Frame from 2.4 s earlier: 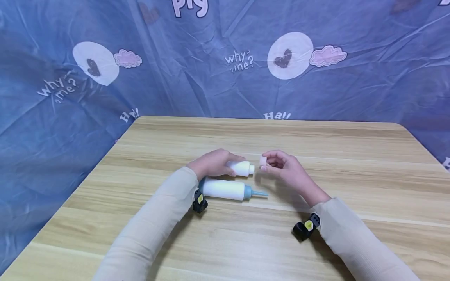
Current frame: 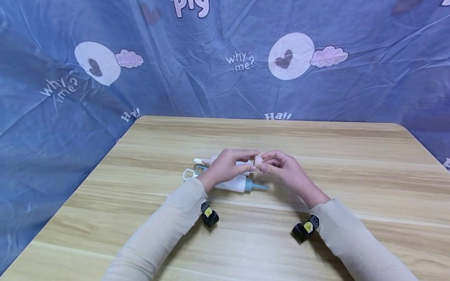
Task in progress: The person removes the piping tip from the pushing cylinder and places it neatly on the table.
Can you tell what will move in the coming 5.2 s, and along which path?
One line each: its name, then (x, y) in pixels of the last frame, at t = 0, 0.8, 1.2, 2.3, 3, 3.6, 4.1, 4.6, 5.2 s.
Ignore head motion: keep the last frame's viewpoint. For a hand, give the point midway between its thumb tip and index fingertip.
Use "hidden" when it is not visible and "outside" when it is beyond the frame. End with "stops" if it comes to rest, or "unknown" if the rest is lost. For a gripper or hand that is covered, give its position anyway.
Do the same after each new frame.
pink screw ring: (258, 161) (252, 159) (252, 159) (254, 165) (254, 166) (255, 164) (257, 164) (264, 165) (285, 164)
pink piping tip: (267, 162) (262, 163) (261, 161) (252, 164) (250, 165) (249, 164) (250, 165) (256, 167) (272, 167)
left hand: (263, 161) (256, 160) (256, 160) (259, 164) (258, 165) (259, 164) (261, 165) (266, 166) (278, 167)
right hand: (266, 163) (272, 167) (271, 163) (265, 166) (264, 166) (263, 165) (262, 165) (270, 165) (291, 161)

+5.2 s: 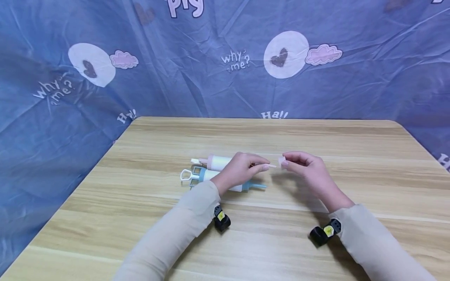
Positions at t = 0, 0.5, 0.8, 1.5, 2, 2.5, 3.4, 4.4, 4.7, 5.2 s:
pink screw ring: (282, 162) (298, 163) (300, 164) (302, 168) (303, 169) (303, 168) hidden (304, 169) stops
pink piping tip: (269, 165) (279, 165) (283, 167) (289, 169) (290, 171) (291, 172) (273, 167) stops
left hand: (275, 165) (283, 166) (288, 169) (293, 173) (292, 174) (292, 172) (258, 172) (240, 187) (241, 189) (246, 185)
right hand: (288, 159) (303, 160) (306, 162) (306, 168) (305, 169) (305, 167) (278, 160) (268, 168) (266, 170) (262, 172)

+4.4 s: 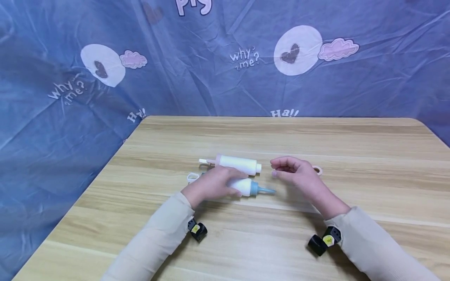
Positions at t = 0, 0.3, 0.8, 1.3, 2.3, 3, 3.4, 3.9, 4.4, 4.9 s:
white piping cylinder with blue end: (230, 185) (229, 186) (233, 184) (237, 182) (239, 180) (238, 182) (237, 183) (236, 185) (236, 182) (237, 181)
blue screw ring: (255, 188) (254, 188) (259, 183) (264, 180) stops
blue piping tip: (266, 190) (267, 190) (269, 184) (278, 179) (280, 182) stops
left hand: (249, 188) (249, 190) (255, 186) (260, 183) (263, 183) (261, 186) (260, 188) (258, 189) (257, 187) (258, 186)
right hand: (278, 169) (276, 171) (271, 173) (268, 178) (268, 184) (267, 187) (266, 189) (265, 189) (268, 184) (268, 185)

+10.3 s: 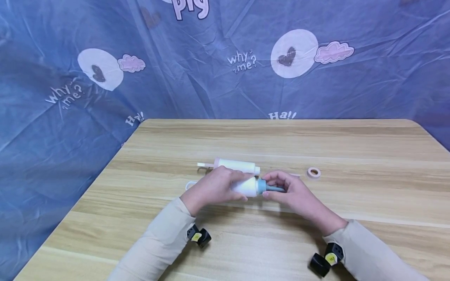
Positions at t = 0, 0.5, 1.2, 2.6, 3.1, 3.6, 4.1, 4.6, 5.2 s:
blue screw ring: (262, 186) (264, 184) (267, 181) (265, 180) (262, 181) (261, 182) (255, 178) (253, 178) (253, 180)
blue piping tip: (274, 188) (276, 186) (278, 184) (275, 182) (270, 183) (270, 185) (265, 183) stops
left hand: (254, 191) (252, 191) (251, 196) (265, 185) (265, 182) (267, 183) (261, 179) (259, 180) (260, 183)
right hand: (267, 189) (270, 186) (272, 183) (271, 182) (270, 184) (269, 185) (273, 186) (274, 182) (272, 181)

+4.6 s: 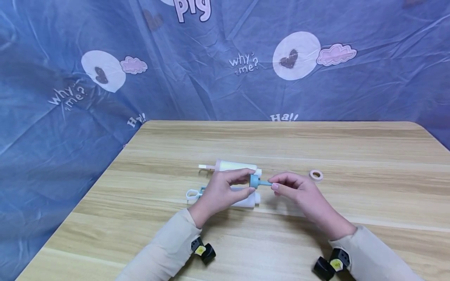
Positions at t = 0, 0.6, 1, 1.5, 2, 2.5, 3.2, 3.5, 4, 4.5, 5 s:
blue screw ring: (254, 181) (254, 183) (258, 186) (259, 188) (259, 188) (261, 187) (269, 185) (280, 184) (300, 184) (318, 187) (326, 190)
blue piping tip: (265, 183) (264, 184) (257, 186) (258, 187) (257, 187) (257, 187) (259, 186) (264, 186) (274, 191) (290, 196) (299, 194)
left hand: (260, 182) (261, 186) (265, 188) (265, 189) (265, 190) (267, 189) (270, 187) (273, 189) (282, 195) (298, 200) (307, 199)
right hand: (275, 185) (274, 184) (273, 187) (273, 190) (271, 187) (267, 190) (275, 187) (287, 185) (308, 185) (323, 187) (331, 189)

